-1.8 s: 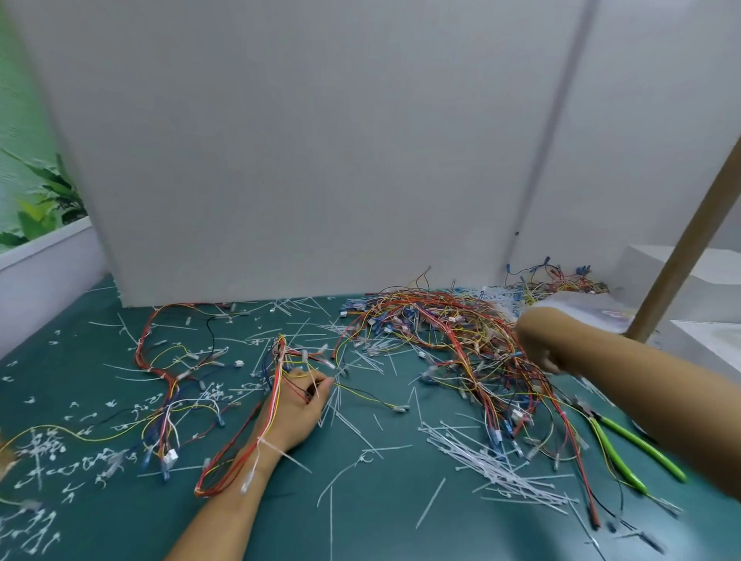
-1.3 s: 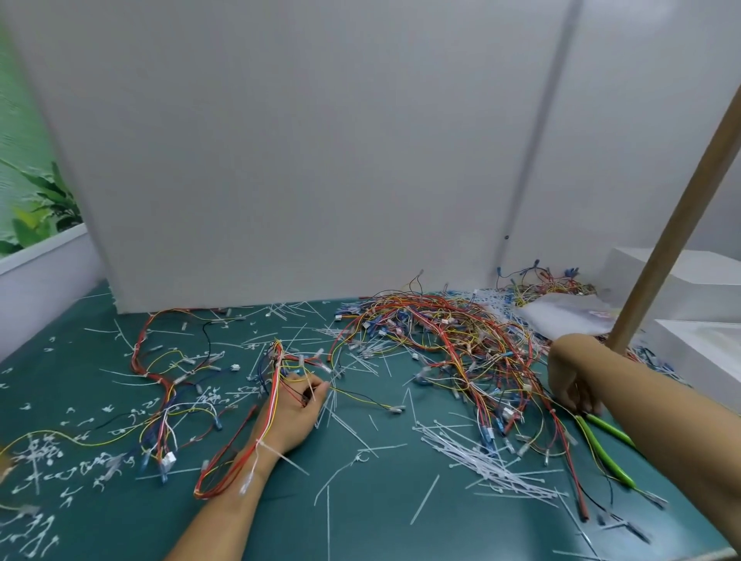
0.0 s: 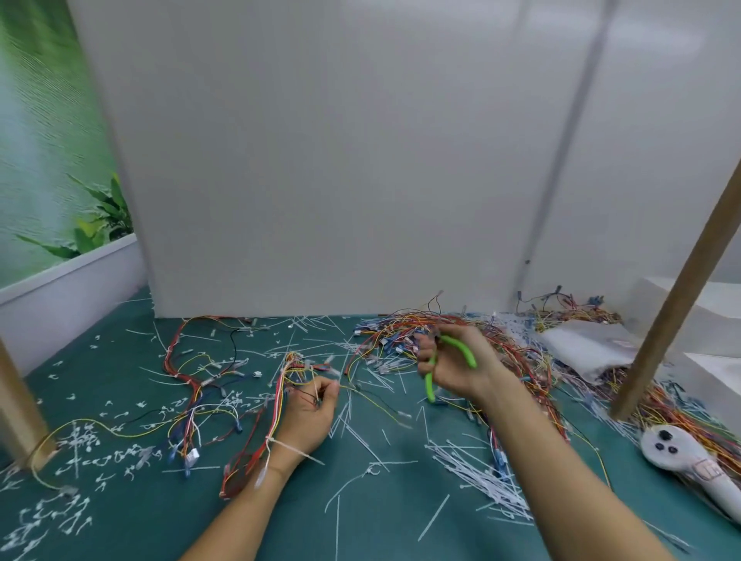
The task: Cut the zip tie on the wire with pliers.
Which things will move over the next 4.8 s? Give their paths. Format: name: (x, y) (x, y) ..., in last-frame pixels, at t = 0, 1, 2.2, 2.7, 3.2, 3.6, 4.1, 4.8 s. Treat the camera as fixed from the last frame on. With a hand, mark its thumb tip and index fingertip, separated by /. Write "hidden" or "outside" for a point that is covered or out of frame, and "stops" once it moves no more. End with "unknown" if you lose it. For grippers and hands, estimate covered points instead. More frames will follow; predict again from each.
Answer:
bundle of colored wires with white zip ties: (278, 403) (265, 392) (227, 386) (240, 386) stops
green-handled cutting pliers: (443, 353) (398, 382) (357, 386) (354, 397) stops
left hand: (336, 383)/(336, 401) (342, 391)/(335, 401) (316, 369)/(316, 366) (318, 375)/(320, 370) (320, 372)/(325, 367) (324, 374)/(329, 368) (321, 379)/(326, 376) (323, 376)/(326, 374)
right hand: (429, 332)/(415, 338) (387, 368)/(373, 370) (359, 419)/(353, 362) (360, 426)/(347, 373) stops

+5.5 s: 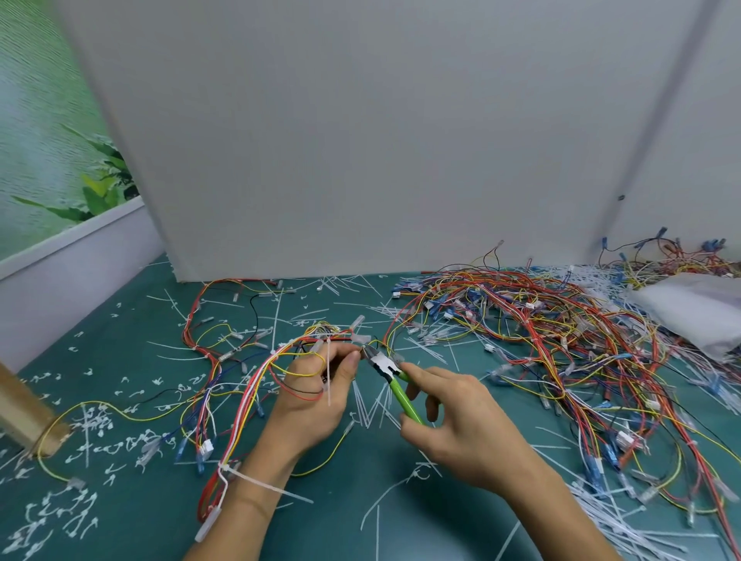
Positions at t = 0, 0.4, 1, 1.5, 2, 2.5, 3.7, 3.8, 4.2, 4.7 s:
bundle of colored wires with white zip ties: (258, 374) (253, 372) (243, 376) (246, 371) (247, 372) (231, 369) (235, 373) (237, 372) (246, 375) (254, 380)
green-handled cutting pliers: (396, 384) (407, 371) (400, 377) (412, 369) (412, 374) (412, 377) (389, 392) (388, 391) (391, 395) (392, 403)
left hand: (356, 355)/(363, 356) (356, 350)/(366, 352) (354, 344)/(358, 366) (351, 358)/(367, 354) (364, 361)/(371, 344) (346, 340)/(345, 326) (345, 336)/(350, 345) (346, 338)/(351, 347) (358, 347)/(359, 353) (365, 355)/(365, 363)
right hand: (401, 419)/(389, 368) (405, 403)/(389, 372) (405, 419)/(390, 358) (396, 399)/(400, 359) (400, 407)/(403, 368) (402, 396)/(388, 364) (376, 399)/(360, 391) (376, 399)/(360, 388) (376, 400)/(361, 404) (379, 394)/(371, 408)

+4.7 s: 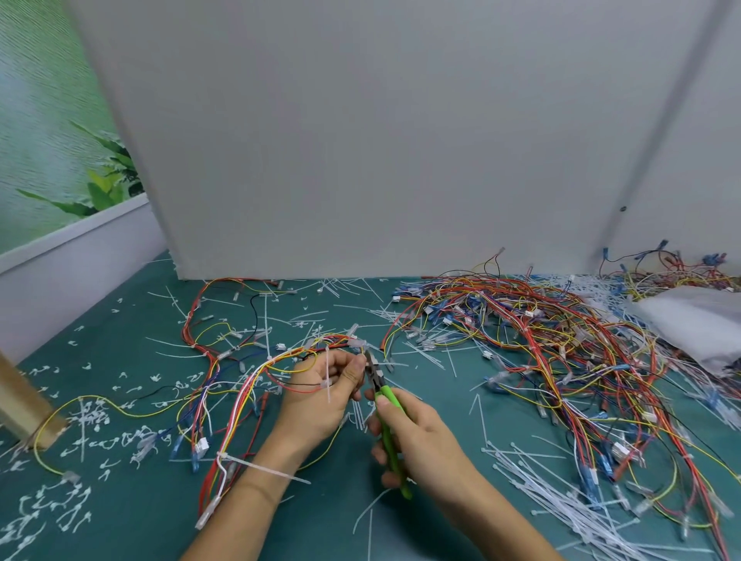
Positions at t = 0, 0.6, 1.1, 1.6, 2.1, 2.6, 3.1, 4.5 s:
left hand: (362, 358)/(362, 366) (364, 361)/(364, 372) (365, 361)/(365, 358) (362, 357)/(361, 349) (364, 360)/(359, 351) (365, 362)/(362, 354) (366, 363)/(366, 351) (367, 362)/(372, 362)
right hand: (375, 398)/(366, 411) (364, 401)/(361, 413) (375, 402)/(368, 407) (372, 399)/(363, 406) (370, 403)/(363, 409) (364, 411)/(363, 406) (373, 415)/(367, 404) (362, 416)/(359, 404)

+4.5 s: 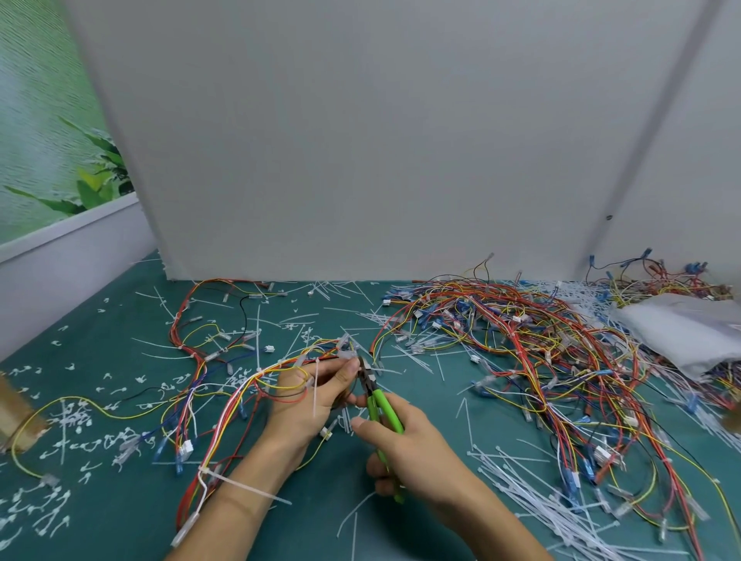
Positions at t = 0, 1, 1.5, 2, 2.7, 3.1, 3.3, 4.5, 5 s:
left hand: (355, 365)/(360, 365) (355, 364)/(356, 381) (349, 358)/(353, 367) (355, 364)/(356, 375) (352, 364)/(353, 370) stops

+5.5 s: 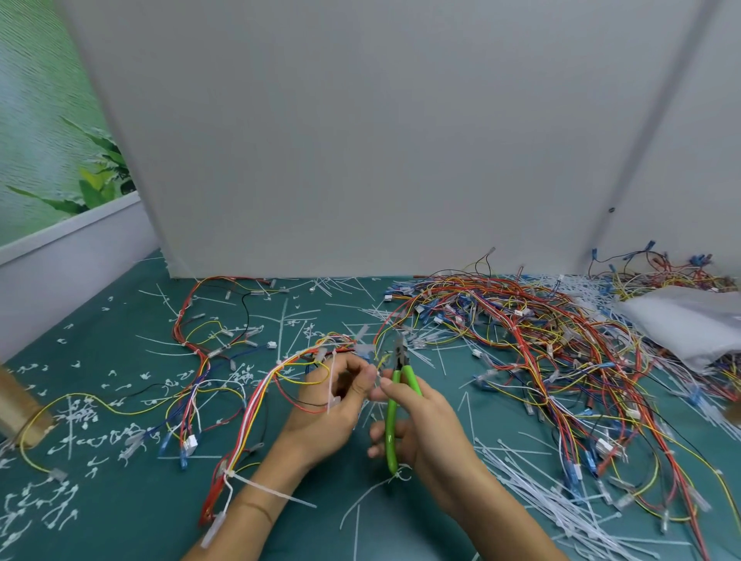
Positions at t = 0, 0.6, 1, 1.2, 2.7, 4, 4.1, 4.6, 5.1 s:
bundle of colored wires with white zip ties: (263, 385) (240, 365) (261, 362) (268, 367) (306, 373) (249, 361) (251, 365) (224, 351) (225, 352)
green-handled cutting pliers: (401, 387) (461, 367) (424, 366) (400, 379) (428, 360) (390, 382) (392, 380) (391, 394) (386, 398)
left hand: (375, 369)/(373, 377) (309, 333)/(338, 376) (357, 391)/(334, 430) (362, 402)/(337, 435) (386, 371)/(393, 349) (341, 345)/(344, 353) (342, 351)/(347, 362) (331, 370)/(300, 381) (334, 372)/(304, 386)
right hand: (375, 382)/(372, 377) (429, 363)/(436, 364) (388, 367)/(395, 353) (358, 390)/(365, 370) (395, 374)/(398, 348) (390, 402)/(385, 349) (392, 402)/(387, 346) (398, 417)/(378, 361) (389, 415)/(372, 370)

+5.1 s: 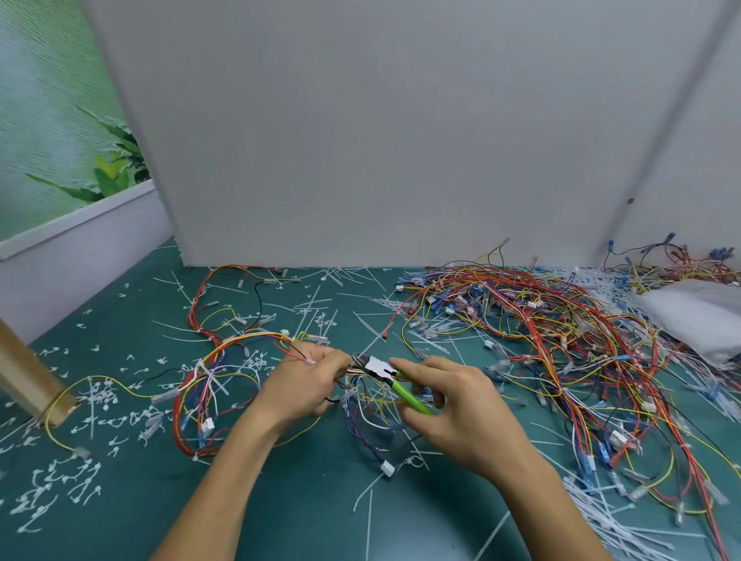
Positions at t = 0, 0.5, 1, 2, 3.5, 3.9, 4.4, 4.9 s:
bundle of colored wires with white zip ties: (241, 338) (274, 318) (266, 318) (283, 330) (294, 336) stops
green-handled cutting pliers: (399, 385) (416, 372) (401, 384) (400, 383) (399, 388) (398, 388) (399, 388) (450, 357)
left hand: (347, 360)/(318, 372) (367, 339)/(374, 343) (363, 338)/(369, 351) (363, 337)/(367, 340) (368, 342)/(378, 343) (370, 342)/(376, 334) (372, 341)/(383, 331) (369, 347)/(389, 362)
right hand: (402, 403)/(385, 357) (399, 387)/(411, 400) (380, 399)/(381, 400) (382, 393)/(396, 413) (380, 398)/(395, 415) (385, 398)/(395, 415) (382, 396)/(396, 415) (429, 344)/(424, 338)

